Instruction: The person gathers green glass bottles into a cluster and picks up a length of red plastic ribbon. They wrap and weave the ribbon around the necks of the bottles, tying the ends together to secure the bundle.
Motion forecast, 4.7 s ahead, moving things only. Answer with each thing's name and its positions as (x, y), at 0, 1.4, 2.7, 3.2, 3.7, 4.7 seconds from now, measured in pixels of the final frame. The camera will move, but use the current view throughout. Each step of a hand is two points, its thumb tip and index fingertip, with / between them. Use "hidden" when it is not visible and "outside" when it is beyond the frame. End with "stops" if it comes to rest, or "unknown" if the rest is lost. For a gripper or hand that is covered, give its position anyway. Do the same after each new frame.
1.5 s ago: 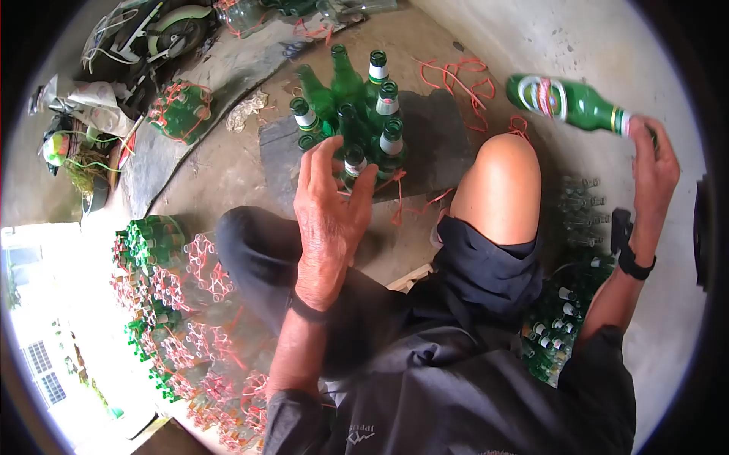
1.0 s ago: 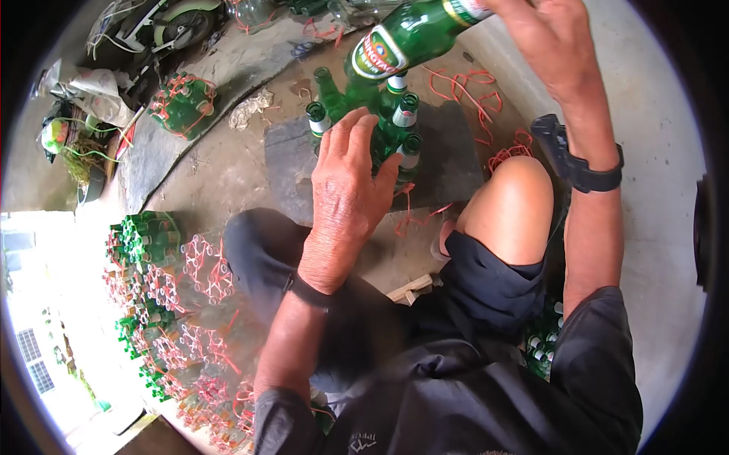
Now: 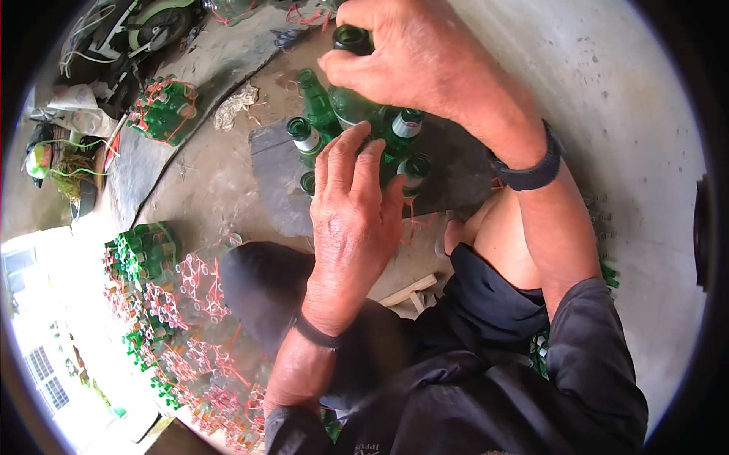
green glass beer bottle: (355, 100) (359, 115) (356, 163) stops
red plastic ribbon: (410, 209) (410, 209) (410, 209) (410, 215) (412, 210) (433, 206)
left hand: (390, 184)/(380, 141) (390, 181)/(378, 140) (322, 202)/(313, 186) (346, 236)/(340, 223) (395, 259)/(393, 250) (439, 219)/(395, 180)
right hand: (336, 44)/(374, 42) (352, 106)/(363, 84) (457, 121)/(454, 114) (418, 238)/(434, 226) (413, 226)/(415, 236) (453, 192)/(466, 190)

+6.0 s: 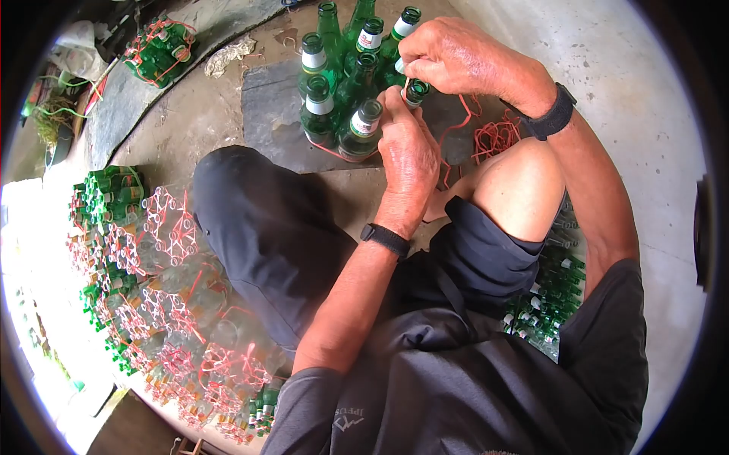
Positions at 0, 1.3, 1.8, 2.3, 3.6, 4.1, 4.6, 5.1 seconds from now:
red plastic ribbon: (407, 89) (433, 108) (429, 112) (435, 116) (459, 89) (382, 60) (293, 71) (291, 77)
left hand: (416, 109)/(407, 96) (418, 112)/(403, 93) (415, 125)/(394, 94) (425, 154)/(437, 118) (406, 144)/(415, 135) (386, 153)/(393, 147) (358, 151)/(368, 149) (346, 142)/(359, 142)
right hand: (419, 62)/(431, 63) (442, 111)/(448, 111) (445, 130)/(447, 127) (454, 148)/(459, 151) (524, 25)/(556, 31) outside (290, 5)/outside (295, 15)/(311, 6)

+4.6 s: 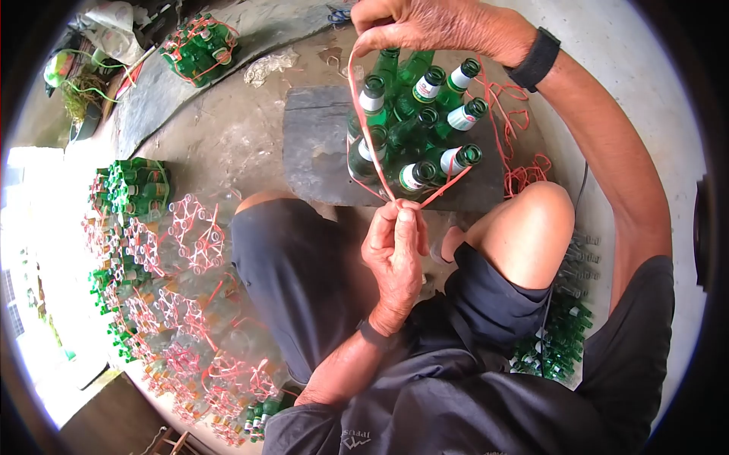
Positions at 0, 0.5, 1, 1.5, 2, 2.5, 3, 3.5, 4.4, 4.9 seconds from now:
red plastic ribbon: (366, 131) (359, 130) (361, 119) (362, 124) (360, 132) (371, 160) (384, 165) stops
left hand: (408, 209)/(417, 208) (396, 196)/(408, 197) (393, 187)/(408, 190) (393, 182)/(407, 187) (395, 174)/(406, 180) (402, 180)/(404, 178) (430, 191)/(405, 163) (431, 188)/(403, 163) (422, 188)/(407, 161) (429, 188)/(403, 163)
right hand: (363, 49)/(393, 37) (360, 53)/(376, 44) (386, 35)/(410, 25) (409, 38)/(447, 30) (441, 43)/(444, 55) (477, 80)/(476, 81) (474, 85)/(485, 88) (477, 91)/(481, 86) (468, 123)/(478, 109) (471, 127)/(491, 126)

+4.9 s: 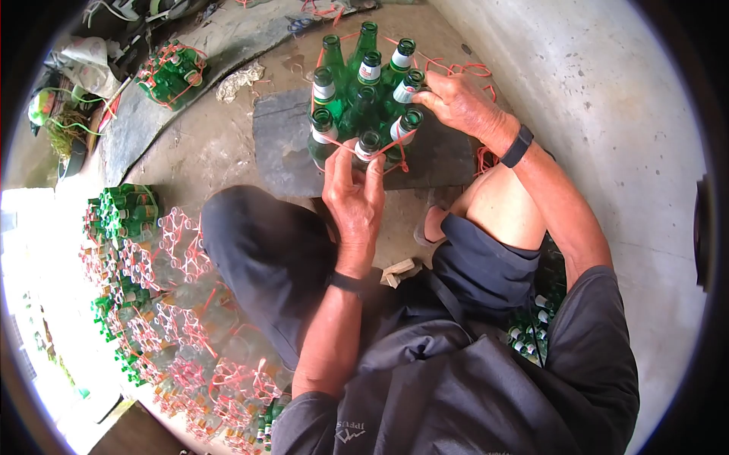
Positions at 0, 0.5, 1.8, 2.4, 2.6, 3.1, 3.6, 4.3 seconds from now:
red plastic ribbon: (339, 144) (342, 144) (390, 143) (393, 141) (392, 142) (391, 143) (383, 146) (393, 143)
left hand: (381, 158)/(354, 141) (374, 162)/(355, 148) (406, 135)/(405, 127) (410, 137)/(401, 122) (410, 138)/(397, 120) (416, 142)/(395, 117) (407, 146)/(404, 144) (412, 137)/(400, 120)
right hand: (416, 98)/(436, 94) (415, 98)/(432, 100) (421, 107)/(426, 106) (434, 137)/(439, 137) (431, 150)/(436, 149) (421, 163)/(423, 158) (398, 132)/(404, 125) (396, 113)/(401, 103)

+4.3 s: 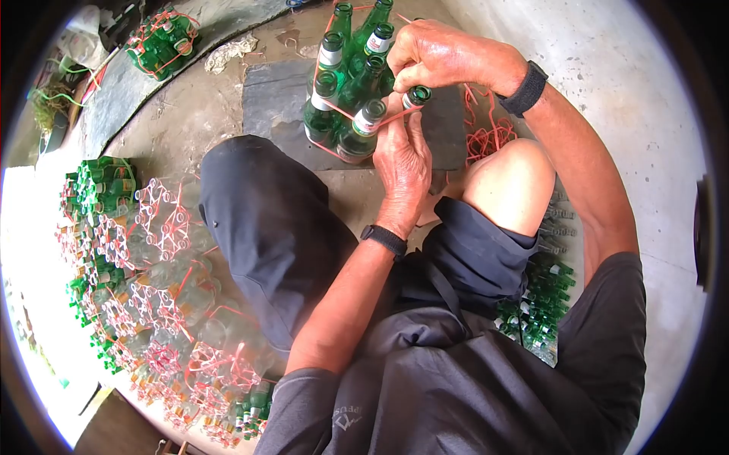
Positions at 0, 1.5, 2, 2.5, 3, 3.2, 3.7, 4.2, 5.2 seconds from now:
red plastic ribbon: (399, 116) (407, 111) (413, 111) (422, 130) (413, 126) (405, 126) (389, 121) (383, 124) (388, 120)
left hand: (418, 113)/(407, 94) (418, 115)/(412, 99) (410, 115)/(400, 95) (413, 142)/(419, 150) (404, 141)/(412, 153) (396, 138)/(397, 147) (384, 130)/(376, 148) (383, 131)/(378, 144) (383, 131)/(389, 144)
right hand: (406, 86)/(411, 76) (435, 117)/(435, 116) (435, 132)/(439, 134) (431, 181)/(428, 175) (416, 223)/(415, 216) (435, 196)/(440, 195) (412, 102)/(400, 104) (398, 109)/(389, 108) (398, 108)/(389, 98)

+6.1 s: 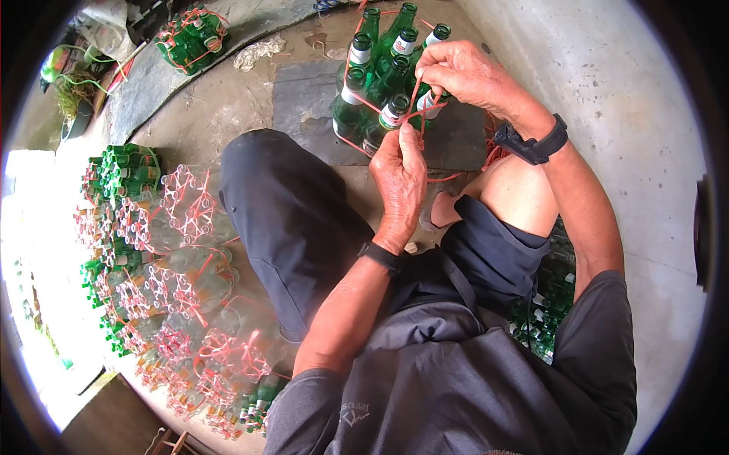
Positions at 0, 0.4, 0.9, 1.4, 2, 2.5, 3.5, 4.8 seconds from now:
red plastic ribbon: (413, 105) (415, 101) (409, 89) (416, 96) (417, 112) (414, 116) (414, 117) (417, 134)
left hand: (407, 125)/(418, 141) (408, 123)/(418, 138) (410, 124)/(422, 136) (414, 124)/(428, 140) (418, 132)/(431, 150) (414, 139)/(424, 159) (415, 142)/(422, 163) (426, 165)/(428, 187)
right hand: (417, 71)/(419, 78) (429, 77)/(436, 93) (435, 74)/(404, 64) (411, 77)/(407, 51) (406, 79)/(398, 61) (407, 75)/(402, 65) (407, 74)/(399, 65) (401, 81)/(388, 67)

